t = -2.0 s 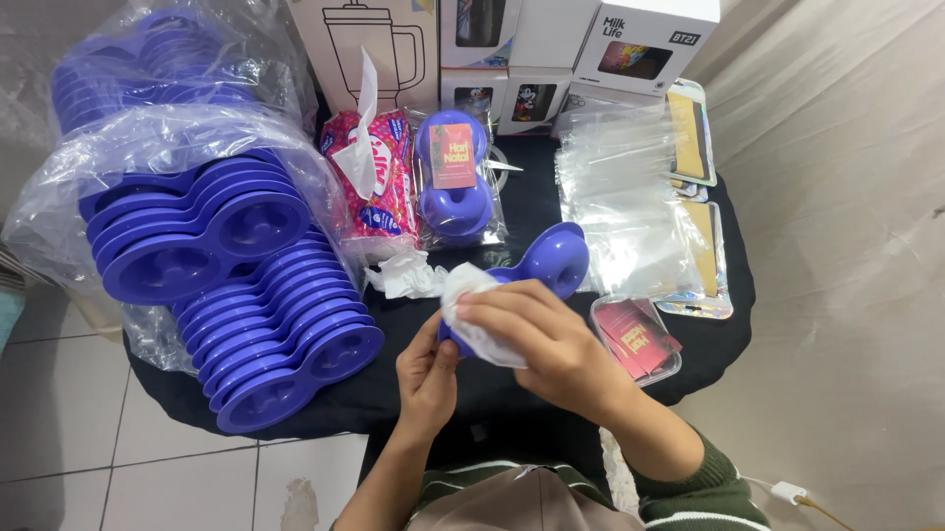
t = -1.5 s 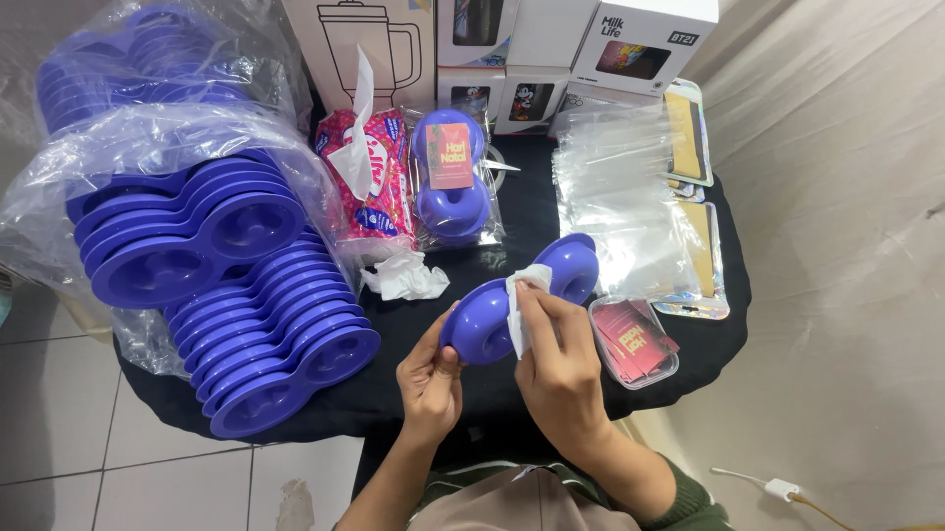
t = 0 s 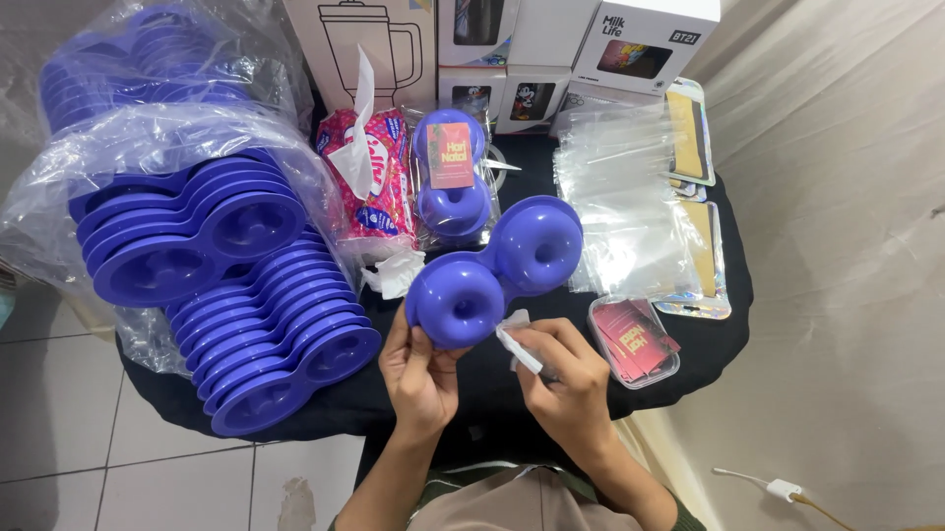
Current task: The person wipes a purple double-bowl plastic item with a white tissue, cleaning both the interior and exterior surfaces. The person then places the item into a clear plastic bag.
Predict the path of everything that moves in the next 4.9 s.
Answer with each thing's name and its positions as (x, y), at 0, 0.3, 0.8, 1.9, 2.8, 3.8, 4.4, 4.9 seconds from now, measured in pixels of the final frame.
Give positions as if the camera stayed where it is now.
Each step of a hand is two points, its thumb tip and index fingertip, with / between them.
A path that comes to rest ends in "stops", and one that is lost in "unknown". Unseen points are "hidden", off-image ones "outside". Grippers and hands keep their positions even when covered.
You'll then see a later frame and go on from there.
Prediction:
purple double-bowl plastic mold: (495, 270) (500, 271) (493, 270) (493, 271) (491, 274) (534, 276) (484, 279) (507, 297)
white tissue: (517, 341) (526, 291) (494, 363) (495, 351) (598, 294) (630, 284) (515, 319) (496, 332)
left hand: (418, 327)/(420, 290) (426, 334)/(426, 293) (418, 326)/(415, 290) (420, 319)/(429, 289) (409, 328)/(409, 287) (434, 302)/(396, 256) (436, 303)/(464, 265) (446, 317)/(499, 283)
right hand: (526, 344)/(507, 333) (536, 305)/(524, 284) (514, 371)/(491, 364) (517, 352)/(497, 356) (610, 299)/(599, 278) (581, 303)/(610, 256) (506, 343)/(508, 336) (508, 346)/(502, 341)

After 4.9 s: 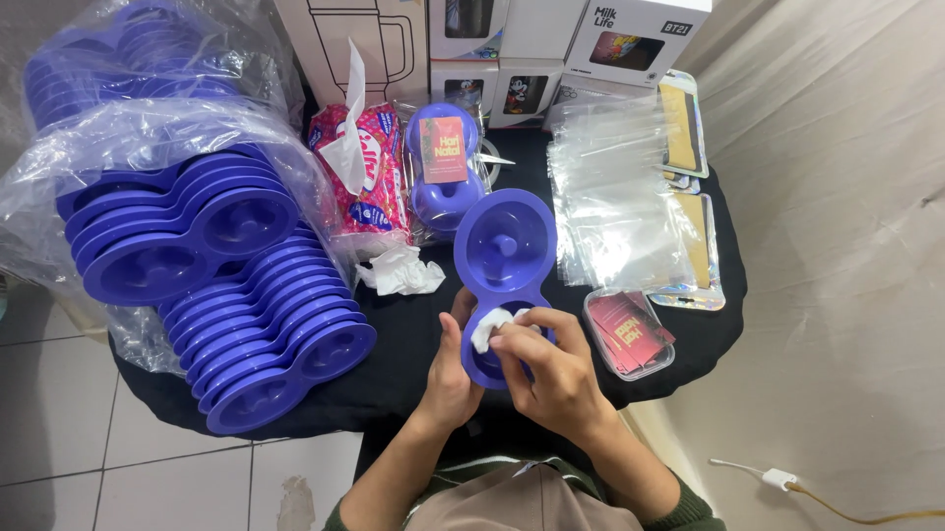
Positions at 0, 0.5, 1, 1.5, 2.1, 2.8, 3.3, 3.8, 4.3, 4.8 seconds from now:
purple double-bowl plastic mold: (503, 292) (504, 291) (504, 288) (510, 292) (495, 284) (470, 282) (465, 281) (481, 297) (493, 313) (506, 323)
white tissue: (493, 327) (529, 288) (487, 361) (475, 324) (464, 318) (509, 285) (507, 317) (501, 302) (516, 239) (460, 282)
left hand: (443, 313)/(495, 279) (448, 306)/(496, 272) (436, 302)/(488, 268) (444, 304)/(506, 284) (433, 306)/(473, 285) (415, 301)/(448, 264) (416, 299)/(444, 266) (429, 305)/(465, 273) (443, 313)/(486, 292) (459, 316)/(499, 301)
right hand: (505, 342)/(499, 337) (557, 295)/(544, 286) (516, 396)/(509, 386) (511, 356)/(493, 348) (484, 355)/(461, 340) (531, 302)/(500, 300) (523, 336)/(509, 341) (515, 309)/(496, 319) (536, 258)/(516, 255) (487, 306)/(472, 292)

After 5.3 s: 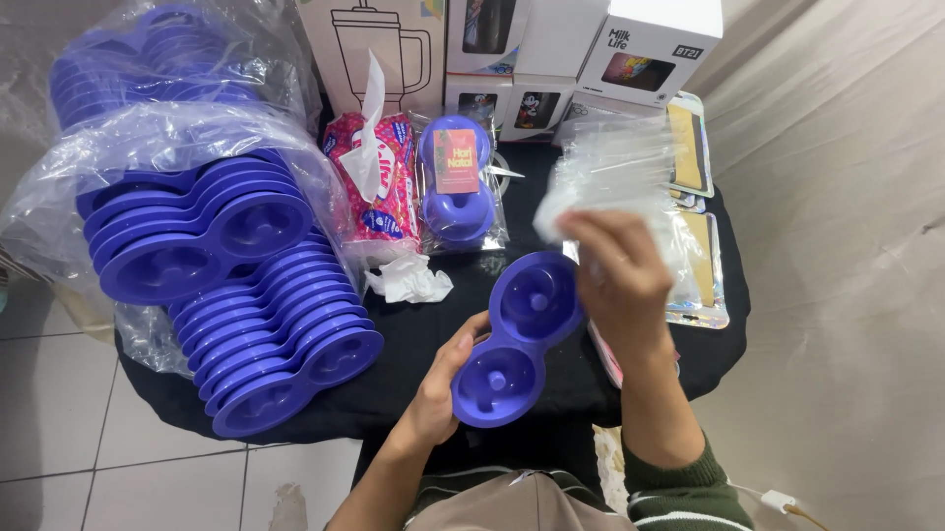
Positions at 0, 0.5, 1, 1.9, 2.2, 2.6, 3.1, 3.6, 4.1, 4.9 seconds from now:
purple double-bowl plastic mold: (517, 342) (509, 332) (513, 328) (504, 321) (502, 305) (501, 309) (500, 309) (490, 296) (473, 303) (473, 298)
white tissue: (558, 211) (638, 201) (555, 274) (551, 285) (511, 320) (554, 285) (477, 312) (471, 308) (517, 305) (493, 309)
left hand: (471, 335)/(515, 316) (461, 330)/(503, 309) (471, 334)/(505, 295) (460, 328)/(495, 292) (450, 319)/(489, 281) (457, 325)/(484, 283) (456, 327)/(479, 288) (445, 329)/(461, 282) (440, 336)/(456, 286) (431, 325)/(450, 278)
right hand: (585, 230)/(565, 222) (655, 213)/(641, 205) (551, 304)/(528, 264) (587, 295)/(566, 285) (530, 342)/(516, 340) (570, 311)/(555, 304) (503, 335)/(480, 341) (497, 324)/(472, 328) (523, 321)/(516, 313) (510, 319)/(495, 326)

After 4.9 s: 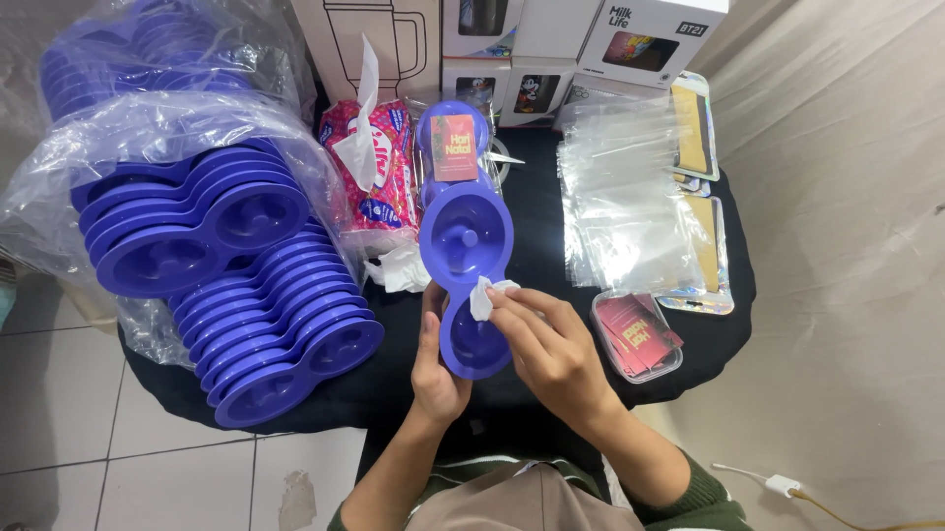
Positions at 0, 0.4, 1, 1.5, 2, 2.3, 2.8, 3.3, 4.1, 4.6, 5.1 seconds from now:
purple double-bowl plastic mold: (470, 286) (458, 273) (487, 265) (480, 280) (496, 299) (491, 293) (497, 306) (516, 322) (506, 312) (496, 323) (489, 354)
white tissue: (489, 296) (487, 405) (553, 293) (540, 310) (527, 227) (568, 287) (531, 271) (547, 271) (482, 317) (475, 331) (497, 303)
left hand: (427, 314)/(446, 266) (417, 305)/(433, 267) (442, 298)/(469, 246) (433, 313)/(455, 255) (457, 329)/(480, 276) (448, 318)/(473, 270) (442, 321)/(478, 273) (473, 325)/(518, 287) (453, 314)/(495, 286) (441, 333)/(483, 292) (438, 366)/(478, 320)
right hand: (506, 306)/(491, 314) (518, 389)/(518, 394) (559, 295)/(598, 273) (554, 311)/(547, 310) (538, 273)/(525, 240) (616, 295)/(589, 299) (547, 311)/(516, 295) (539, 284)/(517, 273) (504, 332)/(488, 338) (496, 343)/(474, 359) (501, 321)/(491, 314)

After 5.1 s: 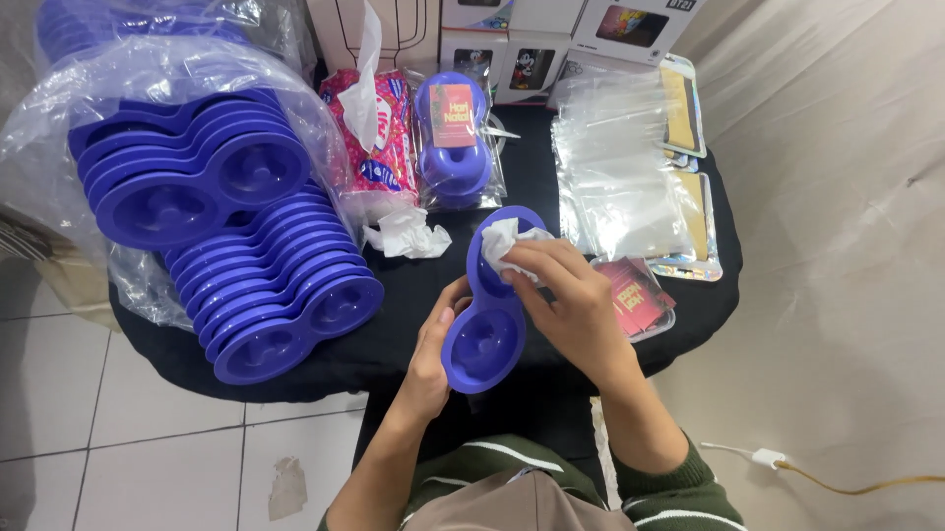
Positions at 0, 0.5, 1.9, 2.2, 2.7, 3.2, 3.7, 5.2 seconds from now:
purple double-bowl plastic mold: (495, 302) (501, 331) (511, 268) (494, 255) (490, 256) (480, 247) (484, 242) (469, 228)
white tissue: (505, 245) (592, 278) (515, 228) (591, 220) (522, 253) (497, 256) (487, 229) (558, 209)
left hand: (446, 311)/(483, 272) (451, 342)/(494, 303) (464, 273)/(507, 241) (444, 264)/(486, 229) (443, 264)/(487, 228) (432, 259)/(472, 227) (446, 257)/(475, 220) (420, 245)/(448, 211)
right hand: (509, 265)/(500, 254) (600, 281)/(603, 289) (522, 244)/(511, 207) (610, 227)/(592, 205) (549, 275)/(531, 257) (519, 271)/(496, 264) (491, 245)/(466, 247) (581, 211)/(569, 202)

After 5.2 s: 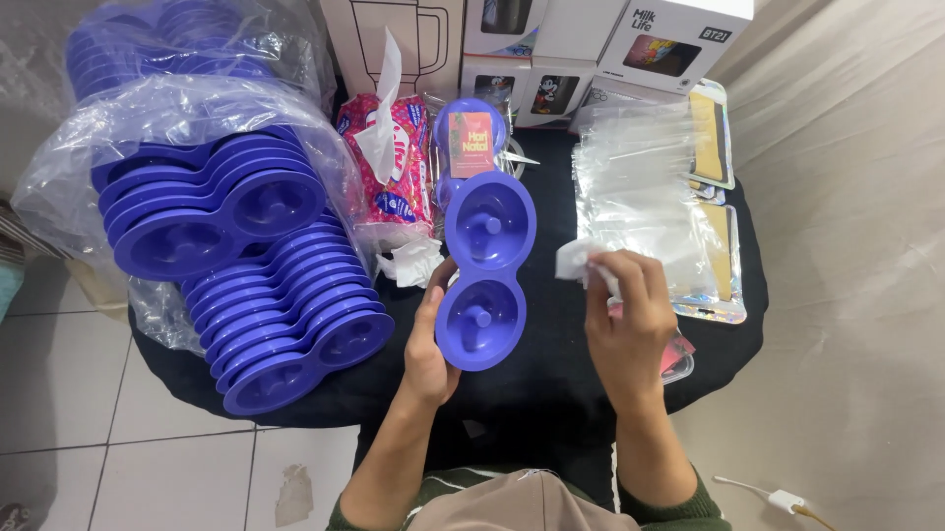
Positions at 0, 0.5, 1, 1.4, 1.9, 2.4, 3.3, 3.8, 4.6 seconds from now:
purple double-bowl plastic mold: (486, 274) (500, 279) (505, 271) (462, 261) (466, 260) (480, 266) (479, 279) (461, 268) (480, 277)
white tissue: (579, 263) (492, 347) (505, 306) (582, 289) (518, 281) (501, 301) (509, 320) (497, 354) (593, 274)
left hand: (435, 293)/(465, 254) (457, 300)/(481, 257) (470, 304)/(487, 256) (432, 294)/(434, 240) (435, 297)/(433, 244) (455, 303)/(453, 249) (449, 318)/(448, 255) (420, 309)/(433, 265) (431, 307)/(458, 263)
right hand: (603, 266)/(591, 258) (497, 349)/(493, 330) (512, 311)/(517, 305) (584, 313)/(576, 298) (538, 311)/(524, 290) (497, 312)/(497, 295) (502, 329)/(500, 315) (499, 372)/(488, 360) (608, 286)/(590, 282)

